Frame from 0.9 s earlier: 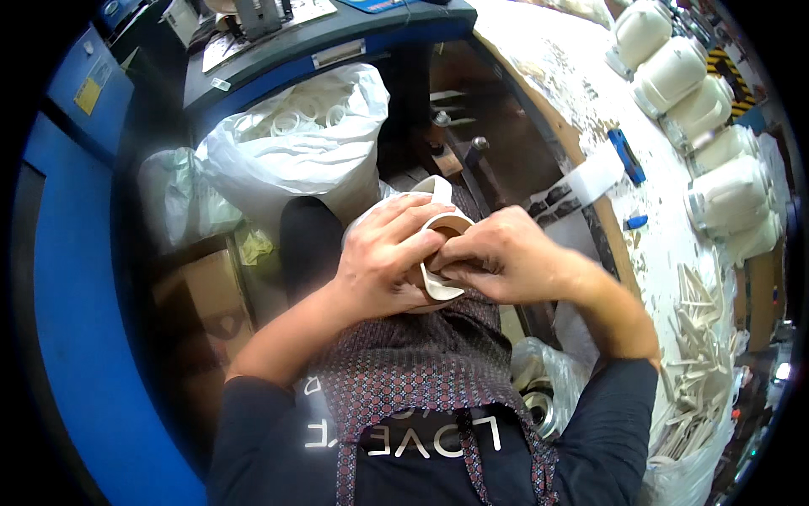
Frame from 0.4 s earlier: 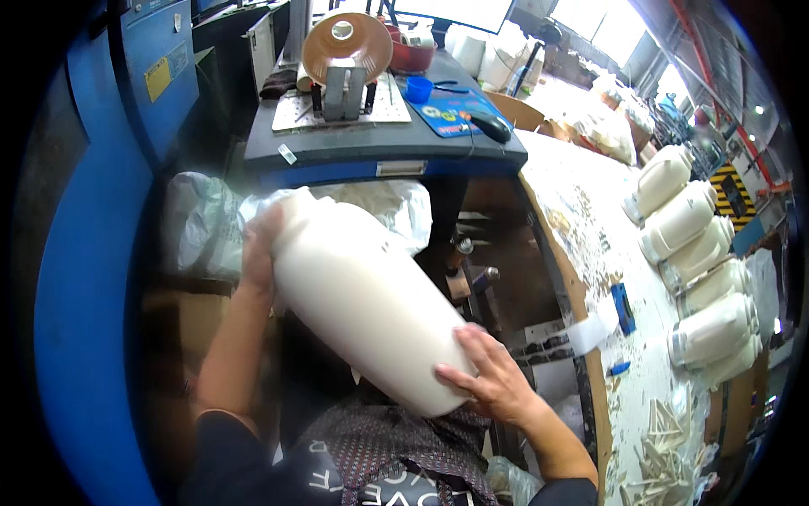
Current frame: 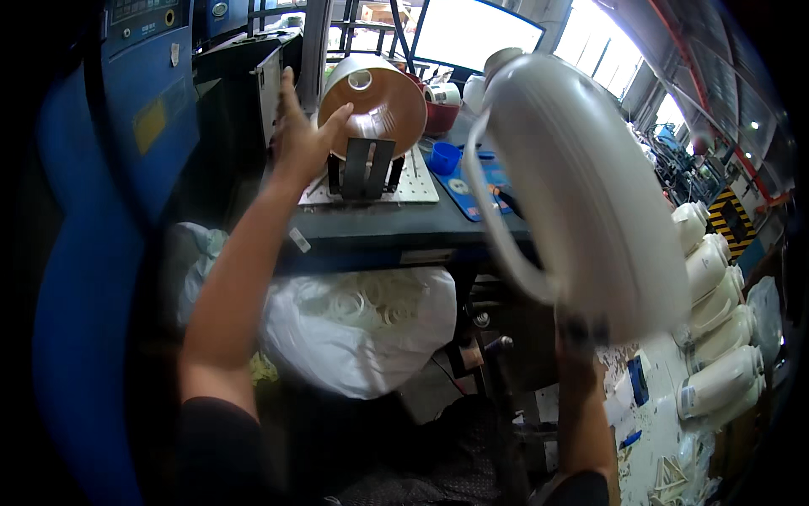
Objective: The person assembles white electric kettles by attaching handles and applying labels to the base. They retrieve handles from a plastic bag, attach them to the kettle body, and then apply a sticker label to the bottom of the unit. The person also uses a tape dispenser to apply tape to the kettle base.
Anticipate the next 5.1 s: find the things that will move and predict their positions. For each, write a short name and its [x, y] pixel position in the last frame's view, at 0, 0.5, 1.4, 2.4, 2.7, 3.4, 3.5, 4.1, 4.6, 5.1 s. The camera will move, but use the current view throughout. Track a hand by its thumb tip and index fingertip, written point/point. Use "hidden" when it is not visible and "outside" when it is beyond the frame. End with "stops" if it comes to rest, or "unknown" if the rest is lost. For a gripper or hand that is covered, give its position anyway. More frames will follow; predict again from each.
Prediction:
white kettle body: [582, 196] [376, 102] [366, 108] stops
white kettle body: [372, 106] [238, 140] [345, 363] [374, 417] [372, 418] [339, 414] [342, 422] [352, 432] [368, 424] [366, 420]
chrome and white kettle base: hidden hidden hidden outside outside [500, 477] [498, 473] [491, 475] [510, 449] [501, 439]
left hand: [335, 121]/[293, 83] [240, 210]/[231, 188] [312, 347]/[319, 319] [308, 324]/[324, 309] [296, 336]/[306, 318] [211, 367]/[243, 350] [217, 372]/[249, 356] [250, 394]/[283, 381] [219, 381]/[245, 358] [236, 388]/[259, 370]
right hand: [583, 273]/[584, 252] [427, 109]/[427, 100] [460, 452]/[466, 428] outside outside [479, 496]/[516, 472] [487, 486]/[509, 471] outside/[517, 493] [490, 501]/[519, 450] [493, 467]/[500, 438]

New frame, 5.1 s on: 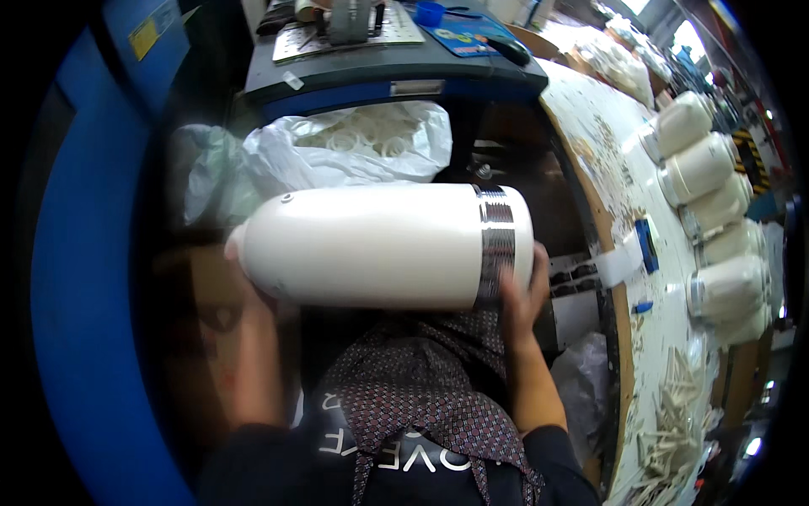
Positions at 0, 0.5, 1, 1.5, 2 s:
white kettle body: [364, 245] [383, 235] [413, 324] [451, 242] [434, 278]
cream plastic handle: hidden hidden hidden [679, 365] [667, 397]
left hand: [235, 237]/[258, 218] [224, 210]/[248, 188] [322, 429]/[352, 411] [417, 214]/[408, 179] [421, 263]/[400, 237]
right hand: [498, 278]/[503, 249] [500, 254]/[525, 206] [437, 272]/[412, 278] [671, 341]/[663, 354] [657, 387]/[648, 391]

